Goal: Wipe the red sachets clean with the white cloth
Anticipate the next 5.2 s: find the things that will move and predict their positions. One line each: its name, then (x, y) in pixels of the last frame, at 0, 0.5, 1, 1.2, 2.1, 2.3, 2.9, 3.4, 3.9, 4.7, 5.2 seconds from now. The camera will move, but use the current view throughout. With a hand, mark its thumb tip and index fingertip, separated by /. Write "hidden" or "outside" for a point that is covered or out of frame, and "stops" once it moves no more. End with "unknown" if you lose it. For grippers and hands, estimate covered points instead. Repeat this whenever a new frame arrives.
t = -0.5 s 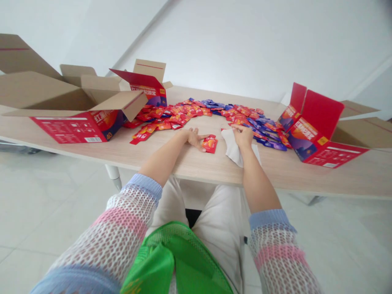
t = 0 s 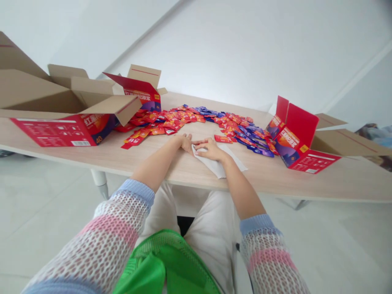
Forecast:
white cloth: (215, 164) (229, 158) (224, 156) (220, 159) (227, 161) (223, 160) (218, 162) (221, 163) (225, 158) (216, 164) (225, 160)
right hand: (196, 154)/(194, 148) (206, 141)/(206, 142) (216, 137)/(215, 136) (205, 145)/(203, 143) (217, 145)/(218, 143) (213, 142)/(213, 140) (202, 146)/(200, 144) (202, 154)/(200, 152) (215, 142)/(216, 141) (198, 149)/(195, 148) (211, 142)/(212, 141)

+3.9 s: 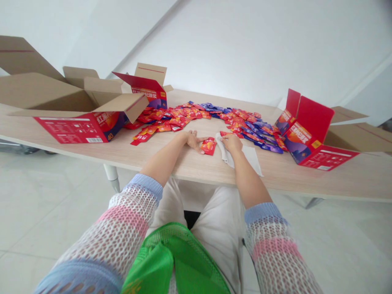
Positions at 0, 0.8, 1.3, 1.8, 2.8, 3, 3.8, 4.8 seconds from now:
white cloth: (230, 155) (221, 161) (231, 157) (225, 157) (228, 156) (229, 155) (223, 159) (223, 160)
right hand: (220, 139)/(222, 138) (203, 146)/(201, 145) (216, 139)/(217, 138) (212, 138)/(210, 136) (215, 140)/(218, 140) (217, 137)/(218, 137) (203, 148)/(202, 148) (202, 148)/(203, 149)

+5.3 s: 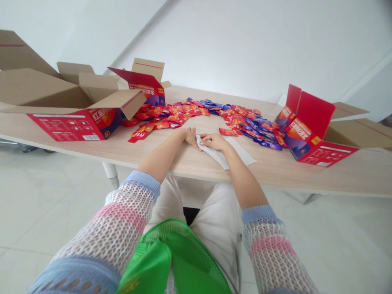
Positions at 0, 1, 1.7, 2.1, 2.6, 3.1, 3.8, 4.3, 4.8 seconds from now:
red sachet: (203, 142) (206, 144) hidden hidden hidden (208, 147) stops
white cloth: (220, 156) (229, 154) (220, 156) (222, 152) (230, 152) (226, 151) (227, 153) (229, 151) (224, 155)
right hand: (201, 145)/(201, 144) (213, 136)/(216, 136) (202, 140)/(201, 140) (200, 140)/(201, 141) (217, 135)/(219, 136) (213, 131)/(214, 131) (212, 137)/(213, 137) (221, 130)/(221, 131) (205, 140)/(205, 140)

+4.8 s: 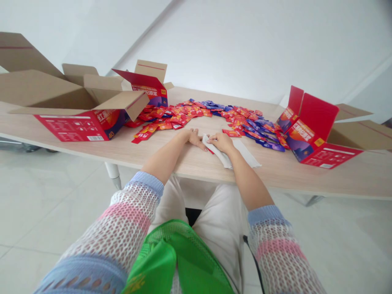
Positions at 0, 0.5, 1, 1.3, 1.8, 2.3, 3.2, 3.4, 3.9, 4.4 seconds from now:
red sachet: (213, 148) (214, 146) (208, 133) (203, 139) (207, 137) (206, 131) (206, 139) (207, 141) (209, 141) hidden
white cloth: (227, 156) (228, 144) (227, 141) (218, 158) (217, 155) (226, 149) (232, 152) (241, 154) (249, 159) (233, 150)
right hand: (207, 142)/(207, 141) (231, 124)/(231, 124) (230, 122)/(229, 122) (202, 144)/(201, 130) (204, 141)/(210, 134) (221, 127)/(224, 128) (207, 135)/(211, 131) (213, 137)/(215, 135) (229, 135)/(231, 132) (202, 139)/(203, 135)

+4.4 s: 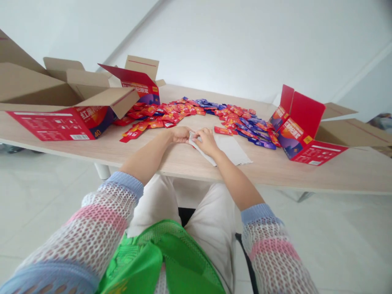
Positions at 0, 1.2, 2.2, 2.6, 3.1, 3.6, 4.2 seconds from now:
red sachet: hidden (203, 140) (199, 140) (202, 140) (194, 140) (200, 140) (200, 140)
white cloth: (225, 149) (231, 151) (225, 156) (243, 159) (224, 151) (236, 157) (227, 155)
right hand: (193, 138)/(195, 134) (217, 130)/(216, 127) (203, 144)/(199, 140) (217, 139)/(216, 136) (196, 139)/(193, 133) (210, 136)/(210, 137) (208, 131)/(208, 129)

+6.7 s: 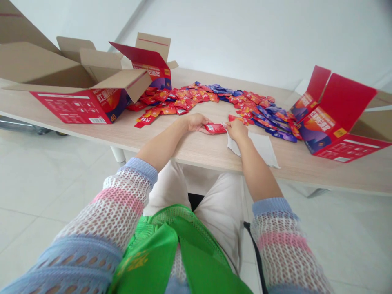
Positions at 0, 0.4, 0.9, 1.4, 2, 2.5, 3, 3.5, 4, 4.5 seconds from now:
white cloth: (252, 147) (247, 144) (236, 144) (258, 147) (255, 148) (240, 148) (256, 148) (252, 146) (242, 147) (252, 146)
right hand: (225, 125)/(226, 125) (226, 119)/(224, 118) (212, 131)/(208, 127) (229, 128)/(225, 126) (228, 123)/(226, 122) (214, 132)/(207, 130) (227, 127)/(226, 125) (218, 129)/(214, 124) (220, 129)/(213, 128) (228, 125)/(225, 122)

